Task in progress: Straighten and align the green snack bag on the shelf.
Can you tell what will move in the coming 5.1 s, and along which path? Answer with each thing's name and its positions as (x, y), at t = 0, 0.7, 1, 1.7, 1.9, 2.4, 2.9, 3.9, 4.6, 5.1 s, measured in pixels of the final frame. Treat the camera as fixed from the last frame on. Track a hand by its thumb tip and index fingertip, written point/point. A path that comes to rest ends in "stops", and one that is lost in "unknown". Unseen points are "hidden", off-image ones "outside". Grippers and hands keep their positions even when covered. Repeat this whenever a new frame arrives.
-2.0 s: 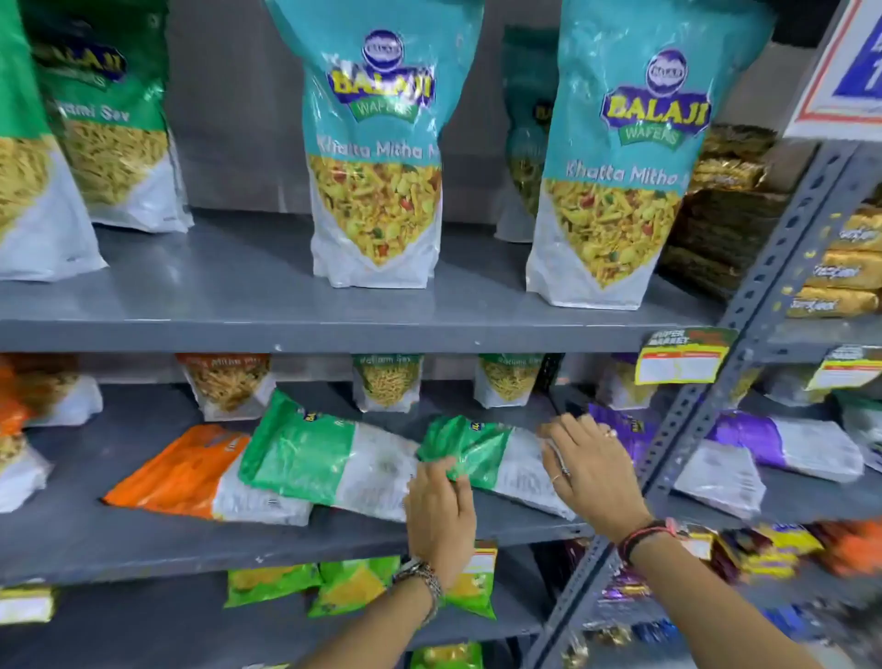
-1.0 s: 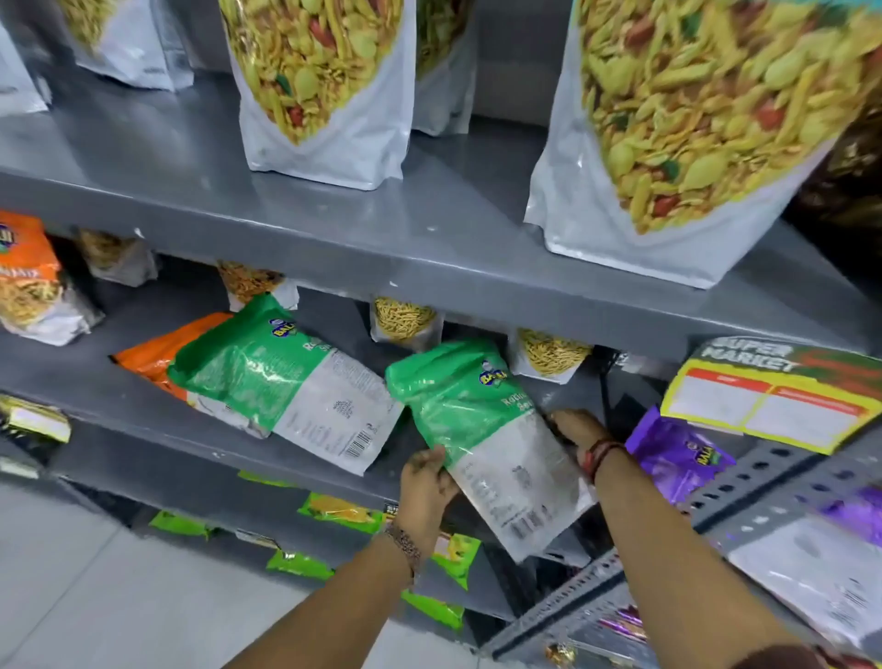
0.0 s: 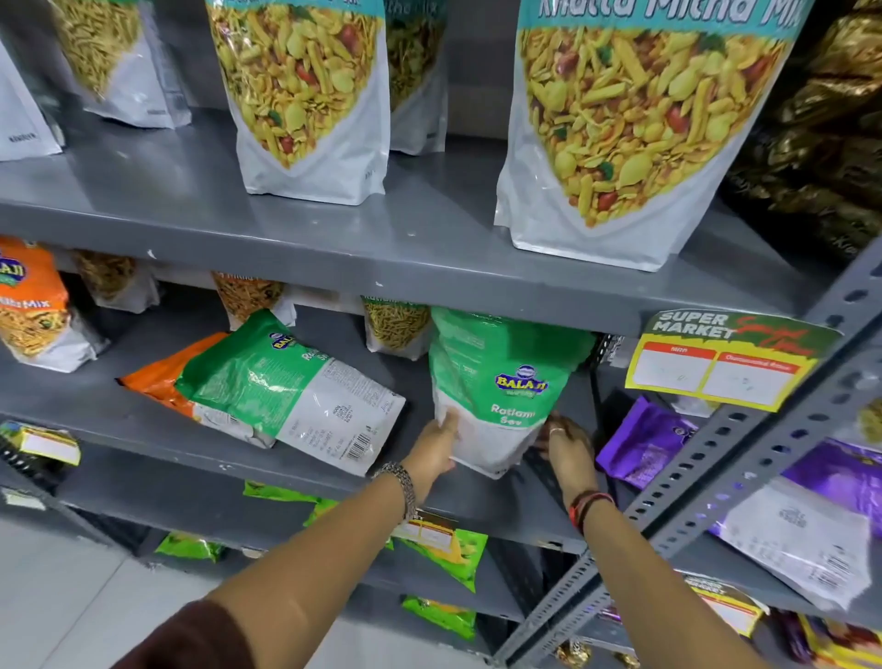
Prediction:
green Balaji Ratlami Sev bag: (499, 390) (505, 403) (504, 398) (529, 392) (541, 403) stops
green Balaji Ratlami Sev bag: (292, 393) (292, 393) (292, 393) (292, 393) (292, 393) (298, 394) (340, 374) (367, 379) (354, 372) (348, 359)
left hand: (453, 407)/(461, 423) (460, 458)/(463, 461) (494, 440)/(470, 438) (456, 416)/(464, 427) (411, 473)/(417, 473) (310, 422)/(321, 439) (336, 381)/(339, 391) (349, 354)/(376, 382) (326, 399)/(347, 421) (305, 357)/(335, 368)
right hand: (547, 415)/(528, 425) (558, 384)/(533, 391) (561, 376)/(516, 376) (545, 463)/(531, 463) (473, 453)/(458, 446) (351, 356)/(348, 367) (410, 379)/(402, 373) (404, 397)/(379, 427) (425, 343)/(432, 365) (423, 386)/(400, 390)

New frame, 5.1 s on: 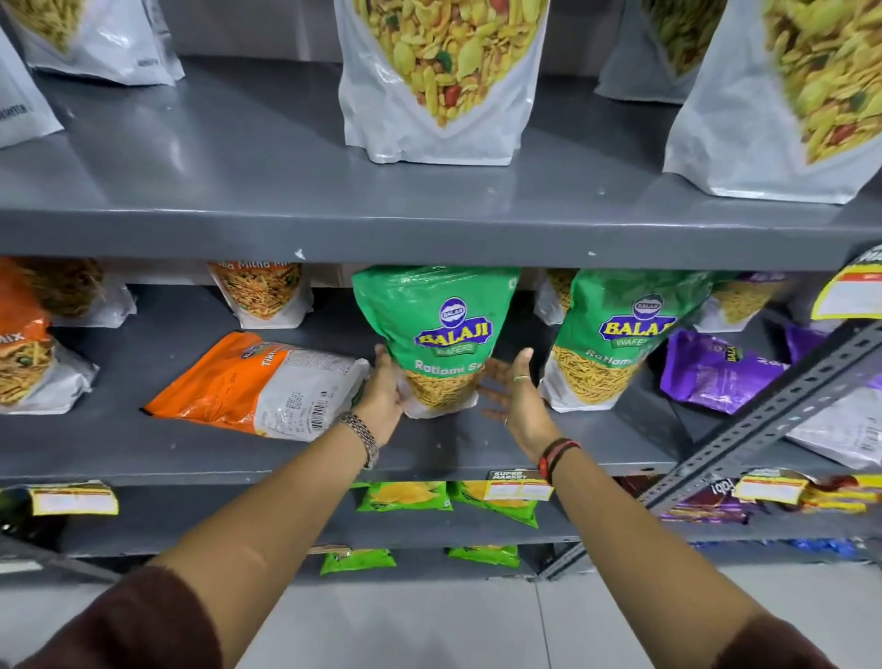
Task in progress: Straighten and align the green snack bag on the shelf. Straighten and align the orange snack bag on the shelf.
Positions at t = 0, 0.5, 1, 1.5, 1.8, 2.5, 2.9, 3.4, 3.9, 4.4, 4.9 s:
orange Balaji Tikha Mitha Mix bag: (259, 389) (265, 390) (256, 394) (248, 386) (222, 353) (267, 346) (264, 351) (270, 352) (256, 336) (275, 332) (275, 332)
left hand: (387, 345)/(409, 350) (349, 362)/(368, 359) (221, 403)/(222, 412) (215, 416)/(230, 414) (160, 338)/(163, 346) (226, 363)/(241, 377) (242, 338)/(271, 357) (234, 407)/(240, 401) (199, 359)/(254, 352) (158, 386)/(182, 392) outside
right hand: (527, 352)/(485, 360) (421, 401)/(407, 398) (286, 336)/(309, 347) (319, 355)/(319, 360) (332, 363)/(312, 351) (323, 365)/(309, 389) (253, 383)/(274, 426) (318, 285)/(317, 303) (350, 309)/(317, 323) (311, 414)/(311, 417) (76, 399)/(124, 380)

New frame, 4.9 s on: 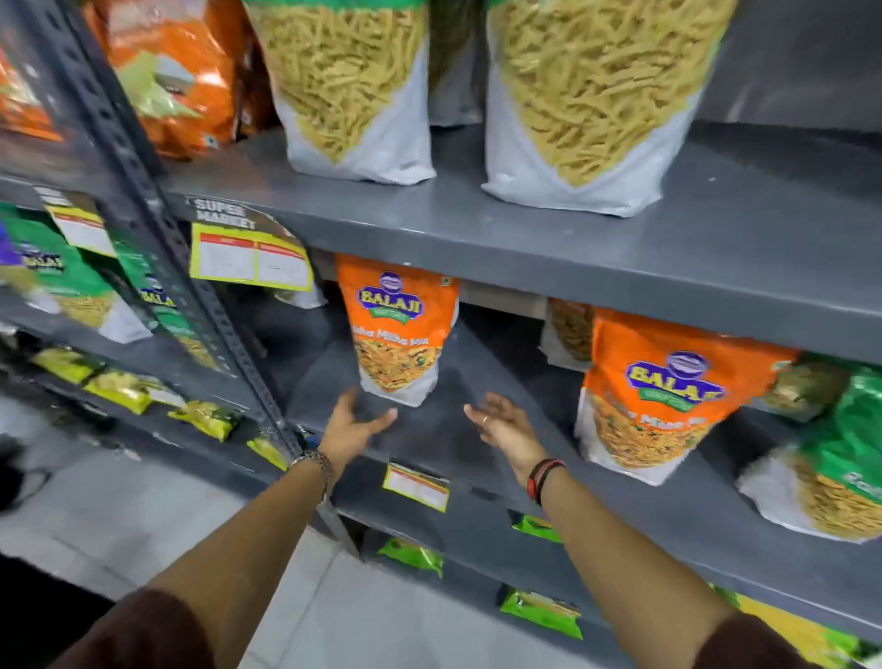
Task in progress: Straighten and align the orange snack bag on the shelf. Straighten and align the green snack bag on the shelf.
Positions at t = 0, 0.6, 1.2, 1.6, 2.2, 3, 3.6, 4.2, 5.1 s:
green Balaji Ratlami Sev bag: (830, 462) (830, 462) (830, 462) (830, 462) (830, 462) (830, 462) (830, 462) (865, 452) (829, 452)
orange Balaji Tikha Mitha Mix bag: (664, 393) (664, 393) (664, 393) (664, 393) (600, 381) (579, 380) (565, 381) stops
left hand: (394, 413)/(364, 385) (375, 376)/(366, 342) (361, 417)/(346, 401) (517, 453)/(513, 423) (576, 441)/(548, 400) (542, 443)/(522, 401) (668, 522)/(653, 494) outside/(773, 456) outside
right hand: (466, 409)/(482, 397) (394, 370)/(421, 351) (462, 418)/(472, 409) (636, 471)/(647, 482) (608, 443)/(627, 423) (589, 443)/(611, 427) (881, 549)/outside outside outside

